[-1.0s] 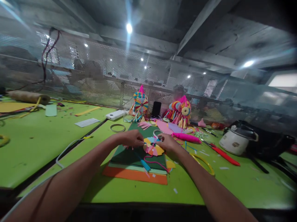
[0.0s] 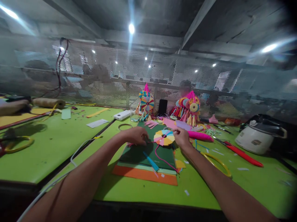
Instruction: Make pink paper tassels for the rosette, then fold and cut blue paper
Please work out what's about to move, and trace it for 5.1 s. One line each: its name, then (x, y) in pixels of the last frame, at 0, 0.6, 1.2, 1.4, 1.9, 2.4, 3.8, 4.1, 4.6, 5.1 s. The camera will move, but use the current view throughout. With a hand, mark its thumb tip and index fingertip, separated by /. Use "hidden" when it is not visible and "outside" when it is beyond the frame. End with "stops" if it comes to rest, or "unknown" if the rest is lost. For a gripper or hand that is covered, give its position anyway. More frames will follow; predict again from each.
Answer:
rolled pink paper tassel: (131, 144) (145, 147) (143, 137) (142, 137) (141, 136) (137, 147) hidden hidden (133, 147) hidden
left hand: (145, 144)/(147, 141) (149, 140)/(151, 140) (130, 118)/(133, 117) (151, 136)/(153, 134) (131, 132)/(133, 135) (151, 140)/(152, 142) (145, 142)/(148, 144) (143, 142)/(146, 144) (143, 138)/(146, 140) (158, 152)/(156, 153)
right hand: (175, 133)/(172, 131) (154, 142)/(153, 142) (154, 141)/(154, 144) (155, 141)/(154, 143) (153, 142)/(152, 143) (160, 134)/(162, 140) (213, 118)/(212, 121) (198, 116)/(197, 122) (171, 134)/(175, 139) (172, 135)/(175, 139)

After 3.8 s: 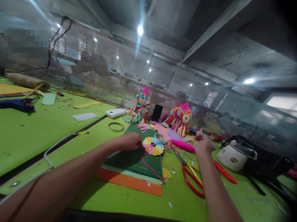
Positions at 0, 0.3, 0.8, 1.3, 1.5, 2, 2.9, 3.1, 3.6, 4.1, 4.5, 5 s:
multicolored paper rosette with pink string: (154, 146) (154, 146) (154, 145) (154, 145) (153, 145) (156, 142) (155, 139) (153, 139) (151, 137) (154, 139) stops
pink fringed paper sheet: (144, 127) (144, 127) (144, 127) (144, 127) (144, 127) (144, 127) (144, 127) (142, 128) (143, 128) (140, 125) (143, 124) (147, 135)
rolled pink paper tassel: hidden hidden (122, 150) hidden hidden hidden hidden hidden hidden (129, 143) stops
left hand: (135, 146)/(138, 149) (133, 145)/(135, 148) (134, 141)/(136, 144) (148, 159)/(145, 159) (147, 163)/(143, 165) (136, 158)/(137, 160) (135, 141)/(137, 145) (136, 140)/(137, 143) (137, 136)/(136, 139) (133, 122)/(132, 127) (138, 116)/(138, 124) (147, 127)/(147, 131)
right hand: (203, 132)/(202, 135) (191, 128)/(188, 134) (162, 142)/(166, 148) (163, 142)/(165, 147) (161, 145)/(161, 142) (163, 142)/(164, 140) (154, 128)/(154, 131) (145, 125)/(147, 123) (145, 126)/(147, 124) (144, 128)/(146, 125) (153, 119)/(152, 123) (157, 130)/(152, 128)

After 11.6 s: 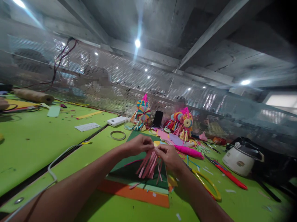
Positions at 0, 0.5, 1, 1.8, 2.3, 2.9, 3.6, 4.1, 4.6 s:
right hand: (155, 149)/(156, 156) (156, 148)/(158, 156) (155, 149)/(157, 157) (156, 147)/(158, 155) (156, 147)/(158, 155) (157, 146)/(157, 150) (156, 149)/(155, 152) (157, 148)/(155, 153) (158, 146)/(156, 150)

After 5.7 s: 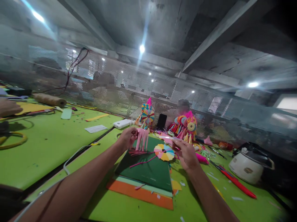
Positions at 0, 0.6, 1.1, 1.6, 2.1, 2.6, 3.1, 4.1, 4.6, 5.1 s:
pink fringed paper sheet: (142, 138) (147, 156) (150, 157) (148, 154) (141, 140) (138, 148) (138, 149) (149, 165) (152, 162) (153, 161)
left hand: (138, 131)/(135, 132) (149, 143)/(148, 143) (154, 144)/(151, 147) (152, 142)/(150, 143) (143, 128)/(142, 130) (144, 135)/(142, 137) (145, 136)/(141, 139) (152, 158)/(151, 158) unknown
right hand: (174, 140)/(173, 143) (163, 147)/(162, 150) (160, 153)/(161, 157) (158, 152)/(157, 155) (156, 150)/(156, 154) (147, 161)/(146, 161) (147, 156)/(147, 159) (160, 153)/(157, 154) (152, 171)/(147, 172) (151, 171)/(146, 173)

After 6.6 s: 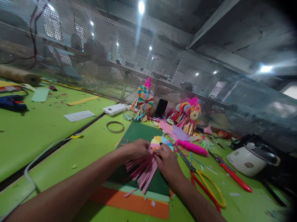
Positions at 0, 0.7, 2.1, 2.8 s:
pink fringed paper sheet: (145, 168) (144, 172) (140, 171) (139, 170)
left hand: (149, 155)/(149, 154) (149, 155)/(149, 156) (145, 159)/(147, 158) (147, 157)/(149, 156)
right hand: (156, 155)/(152, 155) (157, 154)/(152, 151) (154, 160)/(153, 161) (154, 159)/(150, 158)

